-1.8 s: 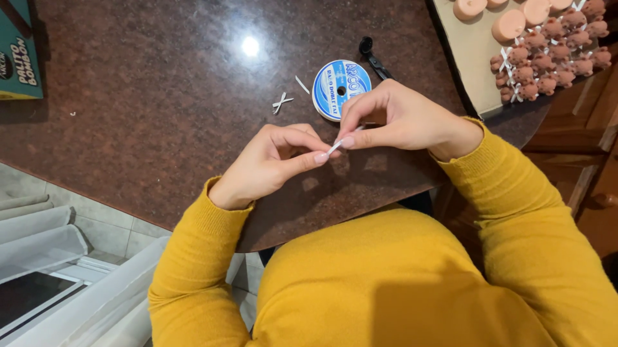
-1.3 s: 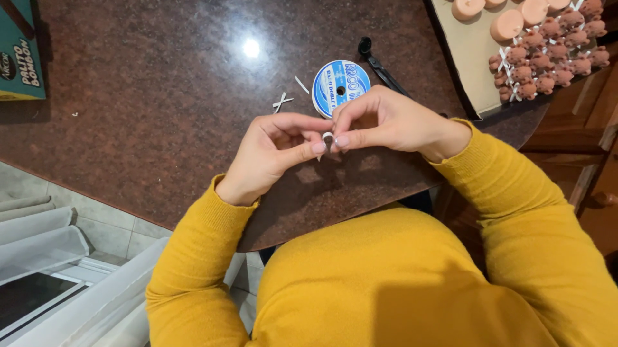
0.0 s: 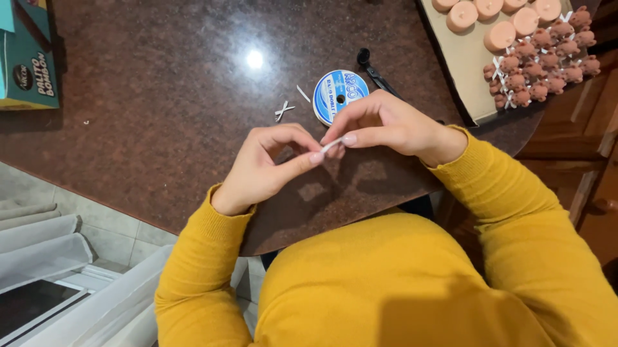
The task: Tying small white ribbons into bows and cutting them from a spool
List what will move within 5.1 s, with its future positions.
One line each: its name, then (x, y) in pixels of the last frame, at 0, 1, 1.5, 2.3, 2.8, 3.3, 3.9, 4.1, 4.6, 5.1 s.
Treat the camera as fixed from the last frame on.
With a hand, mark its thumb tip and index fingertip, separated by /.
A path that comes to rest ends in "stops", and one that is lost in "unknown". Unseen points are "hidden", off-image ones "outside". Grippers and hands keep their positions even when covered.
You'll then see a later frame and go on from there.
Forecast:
thin white ribbon strand: (331, 145) (318, 147) (320, 143) (323, 142) (320, 153) (325, 159) (315, 139) (312, 136) (319, 152) (318, 148)
left hand: (324, 160)/(323, 153) (317, 154)/(318, 145) (313, 147)/(315, 146) (290, 142)/(293, 142) (304, 162)/(304, 163) (323, 162)/(323, 159) (293, 139)/(293, 137) (286, 137)/(287, 132) (319, 155)/(319, 151) (313, 151)/(314, 151)
right hand: (339, 143)/(327, 144) (318, 148)/(327, 149) (323, 143)/(331, 143) (342, 136)/(349, 137) (335, 151)/(336, 156) (327, 156)/(329, 158) (331, 140)/(335, 144) (331, 136)/(335, 141) (324, 149)/(325, 151) (323, 146)/(326, 150)

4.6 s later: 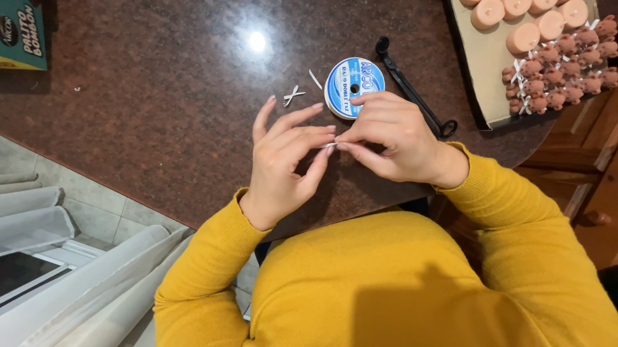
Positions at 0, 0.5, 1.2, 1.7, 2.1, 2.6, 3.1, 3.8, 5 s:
thin white ribbon strand: (333, 145) (332, 140) (335, 127) (344, 172) (344, 175) (341, 166) (333, 147) (344, 141) (340, 148)
left hand: (333, 147)/(334, 144) (327, 142)/(328, 142) (319, 151)/(316, 152) (338, 181)/(338, 178) (339, 184)/(344, 177) (341, 173)/(344, 154) (333, 148)/(332, 146) (333, 152)/(332, 150) (342, 153)/(336, 152)
right hand: (339, 141)/(339, 144) (338, 139)/(340, 143) (353, 135)/(358, 123) (346, 173)/(352, 174) (349, 173)/(349, 176) (341, 170)/(344, 169) (335, 157)/(339, 158) (352, 155)/(345, 144) (337, 157)/(345, 149)

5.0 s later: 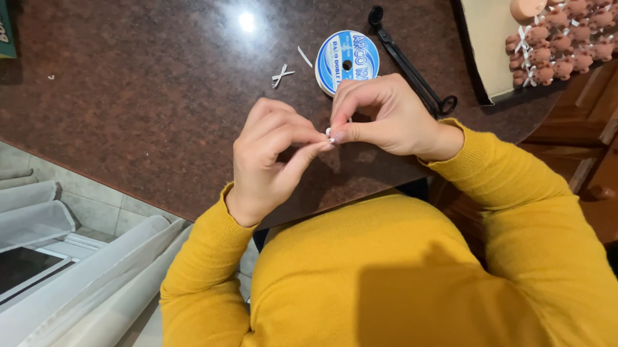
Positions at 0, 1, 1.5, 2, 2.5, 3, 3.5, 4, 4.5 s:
thin white ribbon strand: (329, 133) (327, 142) (321, 132) (321, 139) (323, 160) (322, 151) (328, 155) (329, 157) (329, 172)
left hand: (331, 139)/(325, 137) (329, 143)/(325, 142) (321, 137)/(319, 122) (320, 145)/(306, 121) (321, 168)/(322, 118) (321, 157)/(305, 130) (324, 166)/(305, 147) (331, 161)/(309, 141) (326, 181)/(314, 140)
right hand: (327, 142)/(336, 134) (331, 149)/(329, 143) (322, 134)/(329, 134) (318, 142)/(321, 139) (330, 142)/(327, 157) (325, 151)/(326, 151) (334, 149)/(338, 154) (327, 153)/(337, 158) (331, 163)/(337, 172)

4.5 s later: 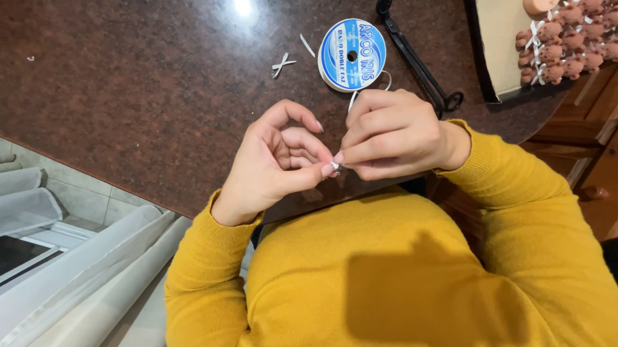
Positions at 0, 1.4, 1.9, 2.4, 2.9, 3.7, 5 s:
thin white ribbon strand: (335, 165) (345, 167) (350, 176) (345, 170) (340, 166) stops
left hand: (331, 174)/(320, 130) (348, 175)/(321, 207) (349, 183)/(308, 215) (337, 176)/(306, 160) (338, 173)/(298, 151) (339, 173)/(305, 145) (342, 166)/(340, 160)
right hand: (338, 155)/(344, 165) (343, 166)/(348, 173) (356, 169)/(352, 184) (342, 167)/(357, 170) (340, 162)/(348, 171) (338, 159)/(350, 167) (339, 159)/(348, 164)

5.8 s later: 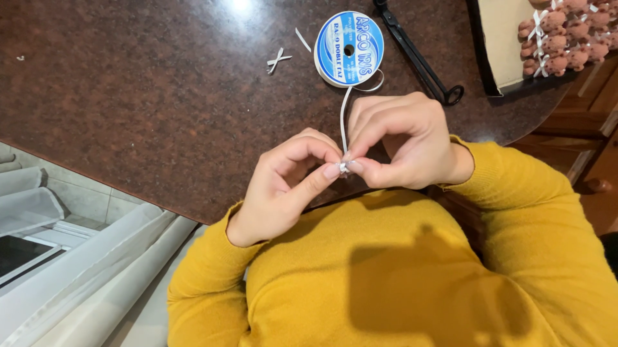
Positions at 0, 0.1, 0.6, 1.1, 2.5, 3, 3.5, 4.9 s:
thin white ribbon strand: (344, 167) (344, 167) (339, 160) (338, 156) (341, 178) (335, 165) (334, 159) (331, 156)
left hand: (335, 166)/(339, 168) (335, 167)/(339, 170) (334, 163)/(336, 164) (334, 161)/(335, 159) (329, 183)/(334, 178) (324, 166)/(325, 169) (324, 160)/(324, 165) (326, 158)/(325, 159)
right hand: (344, 163)/(349, 161) (344, 162)/(352, 161) (338, 157)/(345, 153) (338, 153)/(347, 154) (362, 191)/(343, 182) (337, 169)/(341, 163) (330, 154)/(339, 157) (329, 155)/(341, 156)

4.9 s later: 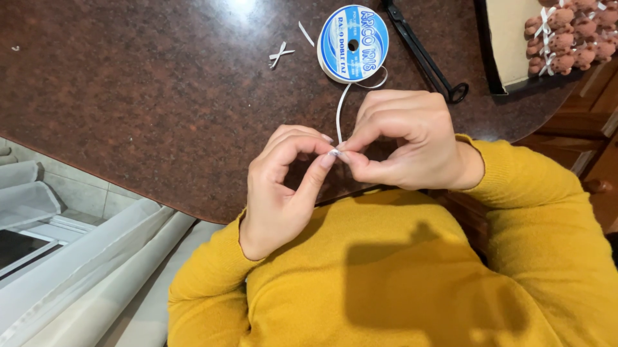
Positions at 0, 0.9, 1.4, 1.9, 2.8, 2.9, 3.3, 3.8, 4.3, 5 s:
thin white ribbon strand: (335, 151) (347, 138) (344, 157) (348, 161) (368, 148) (364, 150) (368, 163) (355, 157) (336, 147) (342, 144)
left hand: (330, 154)/(329, 154) (324, 143)/(324, 143) (319, 162)/(316, 165) (345, 163)/(349, 144) (205, 129)/(198, 129) (192, 142)/(215, 133) (347, 172)/(353, 172) (339, 163)/(340, 163) (343, 154)/(344, 136) (334, 156)/(336, 146)
right hand: (334, 150)/(345, 151) (365, 117)/(329, 97) (365, 154)/(371, 155) (354, 164)/(360, 161) (385, 145)/(398, 148) (383, 147)/(397, 150) (383, 157)/(391, 160) (365, 158)/(362, 158) (340, 152)/(342, 120) (353, 145)/(349, 143)

